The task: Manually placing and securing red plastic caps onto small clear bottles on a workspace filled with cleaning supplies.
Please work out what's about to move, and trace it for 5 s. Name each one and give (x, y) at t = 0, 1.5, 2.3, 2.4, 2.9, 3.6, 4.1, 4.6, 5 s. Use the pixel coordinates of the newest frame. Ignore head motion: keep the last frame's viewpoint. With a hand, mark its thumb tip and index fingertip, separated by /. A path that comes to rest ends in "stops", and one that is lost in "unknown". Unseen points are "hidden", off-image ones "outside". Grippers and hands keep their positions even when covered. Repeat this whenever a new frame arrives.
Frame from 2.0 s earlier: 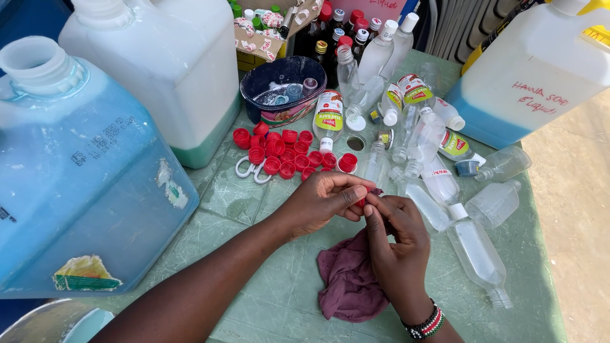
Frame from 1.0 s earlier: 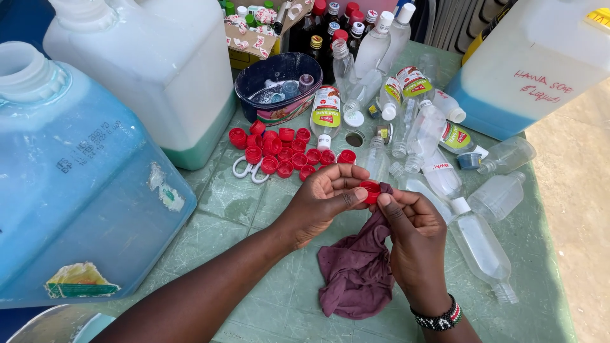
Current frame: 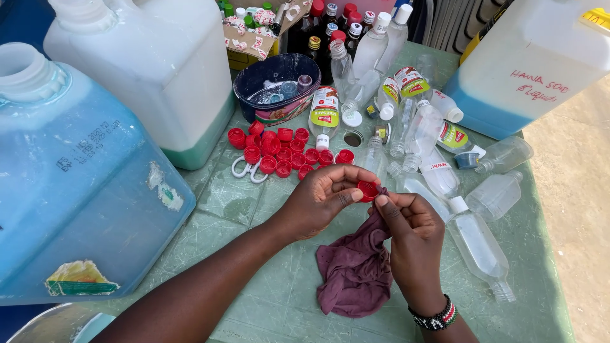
red plastic bottle cap: (367, 191) (340, 192) stops
maroon cloth rag: (355, 270) (350, 271) (359, 269) (353, 273) (337, 263) (336, 263) (359, 249) (360, 235) (356, 241)
clear flat plastic bottle: (426, 197) (426, 197) (426, 197) (426, 197) (411, 191) (413, 198) (424, 178) (407, 181) (416, 192)
left hand: (361, 193)/(374, 181) (263, 136)/(262, 125) (381, 245)/(360, 236) (383, 247)/(360, 240) (366, 220)/(360, 221) (349, 219)/(351, 232) (372, 215)/(372, 188) (367, 194)/(375, 195) (362, 200)/(377, 194)
right hand: (383, 200)/(379, 201) (354, 213)/(347, 199) (417, 184)/(425, 175) (449, 177)/(451, 170) (410, 210)/(432, 191) (396, 209)/(429, 191) (439, 187)/(427, 169) (424, 210)/(431, 164) (426, 226)/(423, 167)

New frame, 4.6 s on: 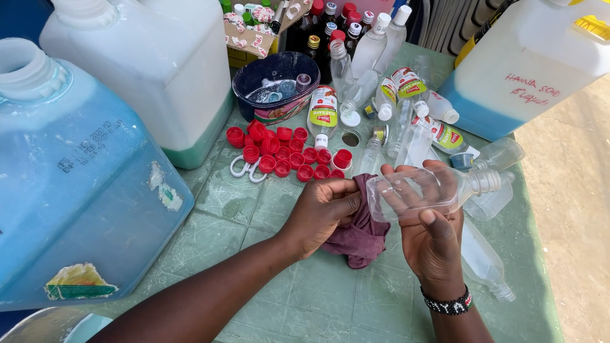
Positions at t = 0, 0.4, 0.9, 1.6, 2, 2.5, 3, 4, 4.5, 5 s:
maroon cloth rag: (358, 236) (354, 242) (361, 240) (362, 247) (361, 238) (355, 228) (349, 228) (367, 266) stops
clear flat plastic bottle: (424, 192) (429, 203) (438, 198) (461, 188) (401, 198) (411, 216) (432, 193) (441, 200) (414, 203) (426, 198)
left hand: (366, 196)/(374, 196) (360, 201)/(375, 195) (372, 202)/(386, 188) (372, 212)/(381, 222) (373, 201)/(375, 196) (361, 189)/(367, 167) (351, 177)/(357, 166) (377, 219)/(397, 218) (374, 221)/(388, 225) (378, 224)/(397, 210)
right hand: (423, 213)/(429, 167) (426, 228)/(422, 169) (435, 217)/(432, 167) (416, 196)/(461, 159) (376, 221)/(400, 172) (374, 233)/(390, 173) (405, 212)/(436, 178) (428, 220)/(472, 188) (418, 223)/(451, 189) (435, 215)/(486, 175)

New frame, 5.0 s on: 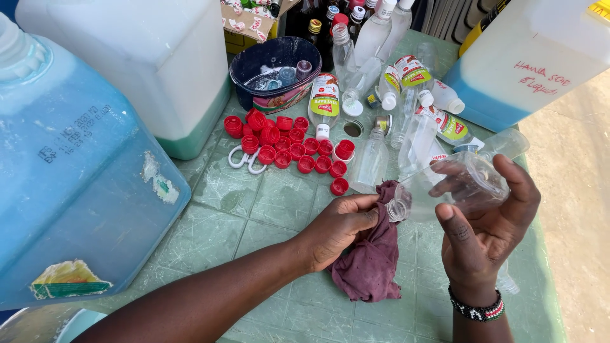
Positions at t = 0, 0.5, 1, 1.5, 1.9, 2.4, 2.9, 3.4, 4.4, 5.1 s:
maroon cloth rag: (368, 257) (368, 256) (368, 256) (368, 257) (369, 256) (368, 255) (370, 258) (369, 255) (372, 250) (380, 229)
clear flat plastic bottle: (450, 189) (435, 188) (436, 190) (444, 188) (458, 186) (433, 184) (436, 184) (452, 179) (495, 185) (494, 184)
left hand: (382, 216)/(401, 201) (381, 208)/(396, 194) (382, 209)/(395, 202) (381, 206)/(391, 209) (382, 212)/(391, 196) (384, 218)/(394, 202) (383, 218)/(388, 205) (382, 214)/(386, 196) (385, 218)/(376, 187) (411, 257)/(404, 253)
right hand: (444, 207)/(499, 165) (428, 209)/(472, 179) (428, 210)/(472, 184) (439, 203)/(485, 180) (450, 198)/(507, 179) (424, 198)/(473, 178) (428, 198)/(476, 176) (446, 188)/(500, 167) (502, 193)/(565, 182) (506, 190)/(564, 178)

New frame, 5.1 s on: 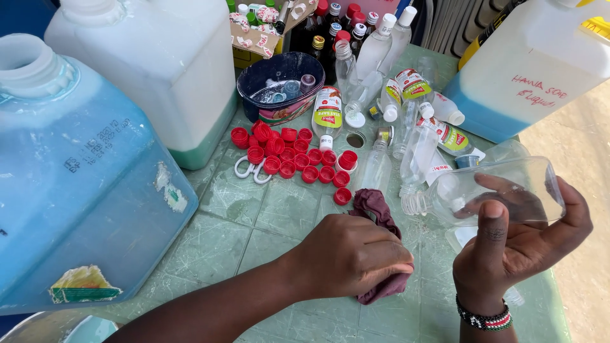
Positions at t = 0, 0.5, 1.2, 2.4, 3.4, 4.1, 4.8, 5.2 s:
maroon cloth rag: (379, 238) (394, 265) (357, 262) (354, 264) (350, 260) (355, 253) (356, 255) (358, 257)
clear flat plastic bottle: (489, 193) (501, 191) (478, 209) (451, 203) (467, 202) (424, 233) stops
clear flat plastic bottle: (418, 153) (418, 153) (418, 153) (418, 153) (418, 153) (418, 153) (441, 149) (417, 170)
left hand: (410, 265)/(403, 262) (376, 200)/(380, 211) (384, 213)/(390, 195) (376, 212)/(369, 200) (362, 205)/(359, 196) (355, 195)/(364, 201) (357, 193)/(367, 201) (364, 204)/(383, 199)
right hand: (501, 199)/(555, 187) (512, 197)/(563, 187) (479, 225)/(541, 204) (443, 212)/(497, 203) (471, 191)/(495, 179) (422, 165)/(460, 154) (416, 143)/(476, 130) (388, 204)/(451, 125)

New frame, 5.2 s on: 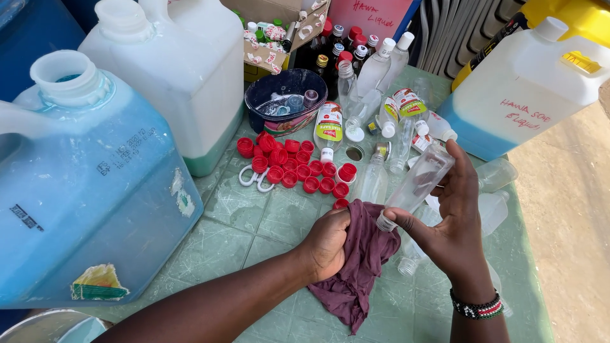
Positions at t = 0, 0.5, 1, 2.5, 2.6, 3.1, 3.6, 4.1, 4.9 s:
clear flat plastic bottle: (419, 183) (431, 186) (436, 192) (462, 181) (465, 182) (446, 186) (448, 188) (439, 185) (439, 189)
left hand: (365, 214)/(383, 210) (371, 221)/(386, 213) (374, 221)/(382, 211) (381, 215)/(382, 211) (368, 221)/(371, 210) (383, 216)/(389, 200) (378, 217)/(381, 207) (379, 212)/(378, 198) (384, 217)/(379, 212)
right hand: (389, 214)/(448, 144) (405, 224)/(459, 153) (410, 225)/(458, 162) (445, 193)/(480, 157) (452, 194)/(484, 157) (422, 208)/(473, 151) (428, 214)/(463, 152) (431, 200)/(452, 161) (419, 205)/(463, 158)

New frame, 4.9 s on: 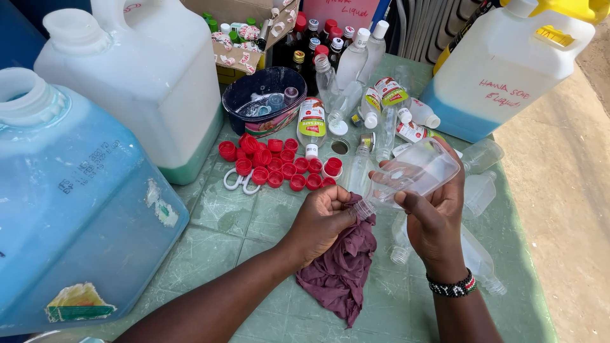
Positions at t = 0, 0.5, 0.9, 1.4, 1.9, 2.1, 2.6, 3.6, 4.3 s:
maroon cloth rag: (341, 265) (340, 282) (334, 271) (334, 271) (334, 268) (330, 257) (329, 256) (318, 256) (321, 253)
clear flat plastic bottle: (413, 174) (416, 171) (408, 176) (369, 182) (321, 144) (305, 152) (303, 159) (292, 158) (293, 156)
left hand: (367, 207)/(362, 203) (347, 252)/(362, 238) (334, 228)/(344, 215) (359, 227)/(356, 171) (326, 177)/(310, 118) (331, 181)/(323, 139) (322, 164)/(326, 152) (294, 150)/(311, 152) (300, 153)/(315, 148)
right hand: (397, 192)/(438, 141) (415, 173)/(421, 152) (406, 174)/(417, 157) (402, 190)/(404, 146) (348, 219)/(348, 223) (361, 199)/(361, 198) (357, 194)/(352, 196) (334, 213)/(337, 191) (340, 205)/(341, 190)

